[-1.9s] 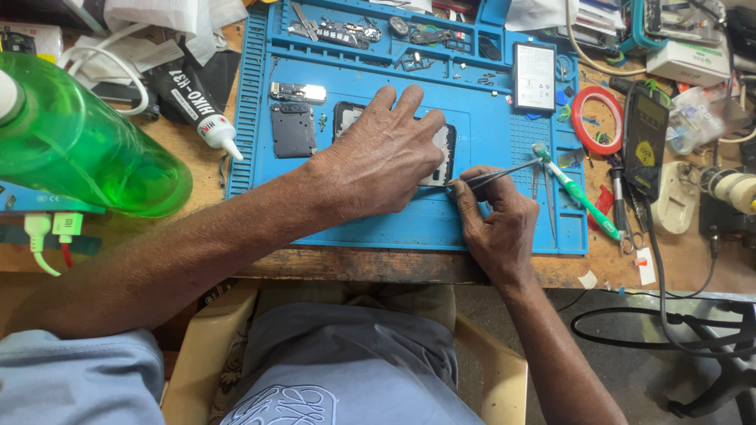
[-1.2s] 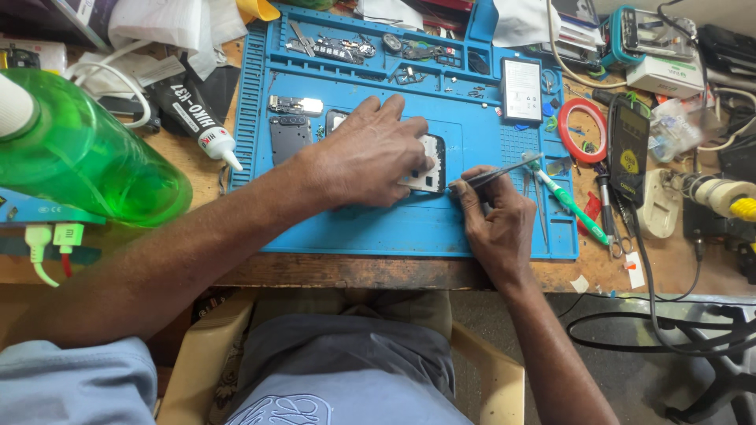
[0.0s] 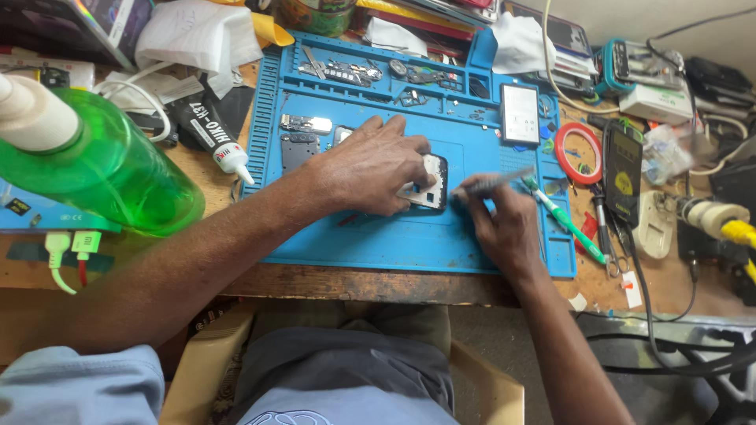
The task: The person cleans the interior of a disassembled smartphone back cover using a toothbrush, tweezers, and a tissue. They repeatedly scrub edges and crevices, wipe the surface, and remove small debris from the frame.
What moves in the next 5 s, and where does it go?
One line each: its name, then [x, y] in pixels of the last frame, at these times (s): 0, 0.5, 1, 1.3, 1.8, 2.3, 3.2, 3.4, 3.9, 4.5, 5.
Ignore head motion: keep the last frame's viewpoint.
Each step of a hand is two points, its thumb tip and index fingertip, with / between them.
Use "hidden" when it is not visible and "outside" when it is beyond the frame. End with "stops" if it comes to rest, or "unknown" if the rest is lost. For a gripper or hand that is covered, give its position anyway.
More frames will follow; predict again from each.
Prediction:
smartphone frame, black with silver interior: [392, 171] [392, 170] [394, 174] [394, 174] [393, 171] [394, 164] [392, 165] [394, 177] [398, 187] [410, 183] [419, 175]
metal tweezers: [496, 182] [490, 158] [496, 173] [498, 166] [495, 180] [507, 149] [524, 182] [525, 205] [534, 208] stops
small white tissue: hidden hidden hidden hidden hidden hidden hidden hidden hidden [528, 41] [393, 20]
left hand: [400, 204]/[427, 187] [399, 204]/[429, 190] [396, 205]/[426, 195] [397, 205]/[428, 195] [398, 201]/[427, 189] [397, 200]/[427, 190] [401, 200]/[426, 183] [405, 208]/[430, 187] [415, 222]/[434, 187] [429, 226]/[447, 183] [434, 224]/[439, 180]
right hand: [463, 187]/[467, 173] [467, 181]/[470, 169] [466, 174]/[470, 162] [466, 171]/[472, 159] [464, 191]/[469, 179] [471, 164]/[474, 154] [487, 198]/[488, 185] [507, 229]/[513, 202] [583, 224]/[590, 206] [525, 62]/[531, 45] [390, 43]/[390, 33]

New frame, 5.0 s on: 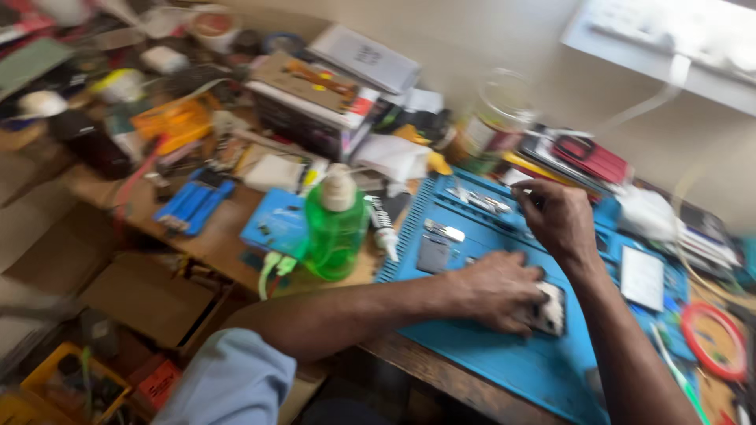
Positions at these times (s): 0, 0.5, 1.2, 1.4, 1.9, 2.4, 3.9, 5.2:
smartphone frame, black with silver interior: [515, 295] [513, 305] [507, 297] [506, 299] [511, 298] [499, 304] [504, 300] [499, 297]
small white tissue: [517, 179] [522, 183] [529, 188] [512, 185] [524, 189] [576, 204] [564, 323] [560, 294]
right hand: [512, 193]/[513, 186] [451, 138]/[446, 132] [547, 208]/[552, 198] [524, 194]/[514, 175] [544, 189]/[529, 179] [581, 211]/[593, 207] [559, 326]/[570, 334] [559, 298]/[566, 307]

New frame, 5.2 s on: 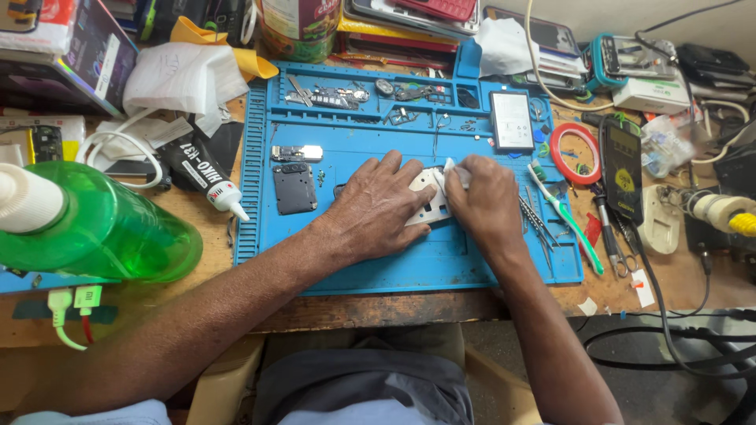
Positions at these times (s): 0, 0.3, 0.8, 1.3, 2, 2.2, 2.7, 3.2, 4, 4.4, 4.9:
smartphone frame, black with silver interior: [396, 202] [395, 204] [395, 204] [397, 209] [395, 200] [397, 205] [399, 205] [392, 209] [400, 216] stops
metal tweezers: [528, 210] [528, 210] [528, 210] [528, 210] [528, 210] [528, 210] [528, 210] [529, 209] [612, 192] [537, 217] [486, 217]
small white tissue: [455, 174] [448, 175] [453, 203] [449, 194] [445, 183] [436, 186] [434, 193] [477, 204] stops
left hand: [426, 233]/[425, 195] [423, 234]/[423, 197] [422, 234]/[421, 199] [421, 232]/[424, 200] [422, 238]/[422, 206] [424, 236]/[422, 204] [424, 237]/[427, 199] [420, 240]/[426, 201] [426, 248]/[432, 205] [426, 251]/[429, 212] [426, 252]/[427, 213]
right hand: [455, 177]/[464, 180] [451, 180]/[462, 182] [454, 181]/[464, 183] [455, 175]/[465, 181] [455, 182]/[464, 184] [451, 167]/[456, 168] [443, 173]/[446, 168] [532, 190]/[533, 174] [579, 228]/[588, 200] [506, 221]/[498, 199] [461, 211]/[461, 194]

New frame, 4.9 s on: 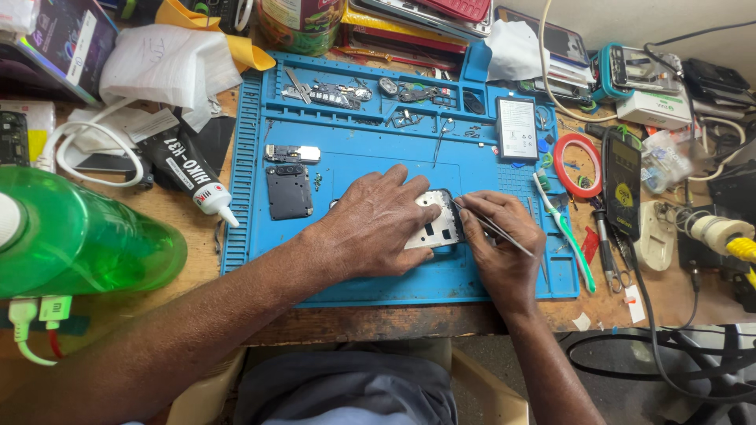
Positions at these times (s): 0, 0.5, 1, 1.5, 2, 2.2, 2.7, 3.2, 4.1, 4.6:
metal tweezers: [495, 228] [484, 229] [505, 232] [487, 235] [483, 234] [489, 233] [485, 234] [497, 235] [558, 211] hidden
small white tissue: [490, 218] [490, 218] [490, 218] [490, 218] [490, 218] [490, 218] [490, 218] [490, 218] [490, 218] [451, 198]
left hand: [424, 255]/[427, 214] [423, 254]/[425, 217] [424, 258]/[423, 216] [418, 253]/[424, 218] [424, 250]/[422, 220] [422, 249]/[422, 221] [422, 250]/[423, 220] [422, 252]/[424, 218] [421, 255]/[417, 223] [419, 255]/[410, 222]
right hand: [462, 215]/[464, 197] [455, 212]/[456, 192] [471, 211]/[469, 192] [460, 219]/[464, 200] [455, 215]/[459, 198] [462, 214]/[465, 198] [457, 217]/[460, 199] [464, 212]/[469, 194] [535, 180]/[527, 185] [451, 194]/[459, 190]

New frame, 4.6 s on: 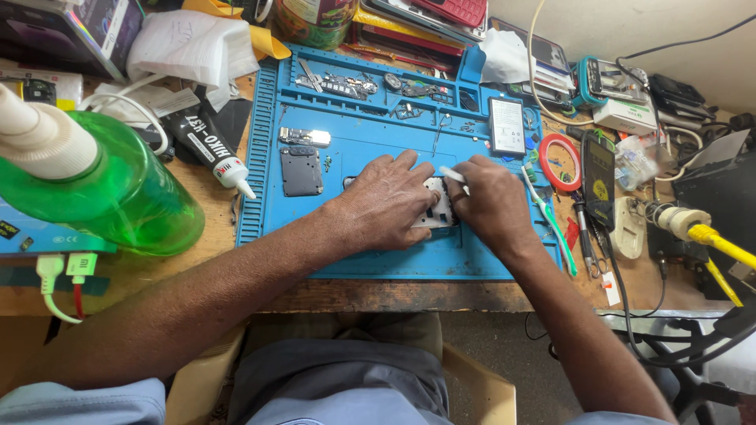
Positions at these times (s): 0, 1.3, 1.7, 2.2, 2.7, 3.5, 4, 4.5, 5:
metal tweezers: hidden hidden [506, 223] [489, 220] [484, 219] [488, 217] stops
small white tissue: [454, 176] [499, 189] stops
left hand: [421, 236]/[413, 206] [424, 234]/[424, 203] [421, 234]/[428, 196] [430, 223]/[425, 197] [421, 219]/[429, 195] [419, 224]/[426, 198] [422, 224]/[425, 199] [413, 237]/[416, 201] [412, 236]/[415, 202]
right hand: [450, 181]/[458, 178] [566, 140]/[524, 154] [491, 206]/[485, 192] [465, 206]/[468, 190] [461, 205]/[463, 188] [463, 200]/[464, 189] [468, 202]/[471, 186] [464, 201]/[467, 188] [461, 201]/[465, 189]

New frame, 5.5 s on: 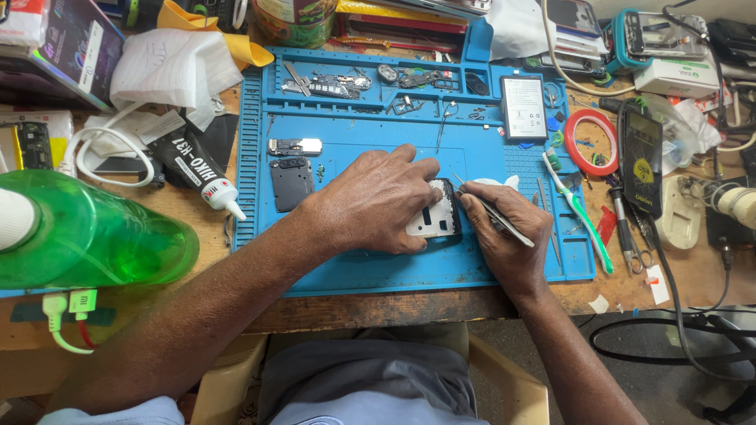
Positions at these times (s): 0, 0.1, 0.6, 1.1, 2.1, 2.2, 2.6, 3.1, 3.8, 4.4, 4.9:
smartphone frame, black with silver interior: [396, 211] [396, 212] [396, 210] [392, 205] [386, 191] stops
metal tweezers: [495, 214] [493, 213] [503, 198] [523, 177] [492, 172] [492, 171] [475, 162] [476, 147] [511, 202] [475, 229] [481, 226]
left hand: [411, 242]/[418, 204] [410, 242]/[416, 204] [411, 242]/[420, 204] [405, 237]/[431, 202] [389, 230]/[426, 200] stops
right hand: [465, 201]/[468, 187] [465, 201]/[467, 187] [468, 186]/[467, 175] [489, 174]/[486, 169] [465, 190]/[461, 179] [467, 189]/[460, 179] [464, 183]/[459, 176] [466, 184]/[460, 175] [476, 205]/[472, 188] [468, 215]/[457, 194] [479, 206]/[460, 190]

